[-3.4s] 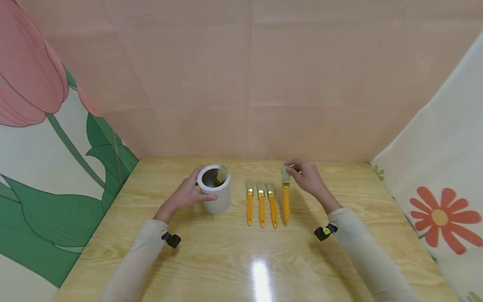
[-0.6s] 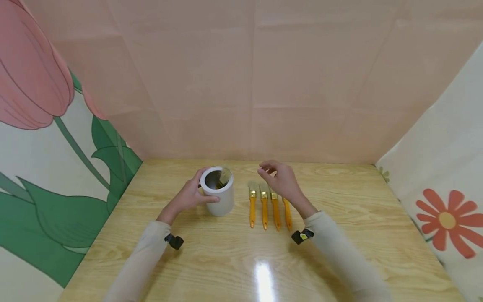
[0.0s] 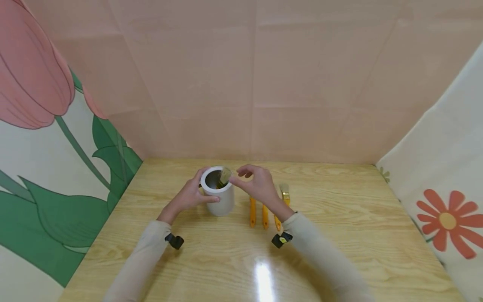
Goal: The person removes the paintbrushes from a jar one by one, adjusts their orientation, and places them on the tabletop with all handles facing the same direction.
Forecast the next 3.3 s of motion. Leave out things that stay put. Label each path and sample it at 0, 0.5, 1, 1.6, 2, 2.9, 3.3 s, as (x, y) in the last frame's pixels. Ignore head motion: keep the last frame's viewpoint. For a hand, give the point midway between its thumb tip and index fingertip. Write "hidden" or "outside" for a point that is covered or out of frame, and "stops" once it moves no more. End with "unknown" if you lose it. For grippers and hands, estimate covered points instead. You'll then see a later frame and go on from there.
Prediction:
yellow-handled paintbrush: (224, 178) (225, 177) (224, 178) (222, 177) (219, 178) (218, 171) (219, 166)
right hand: (242, 177) (236, 179) (235, 178) (233, 178) (232, 170) (231, 156) (231, 147)

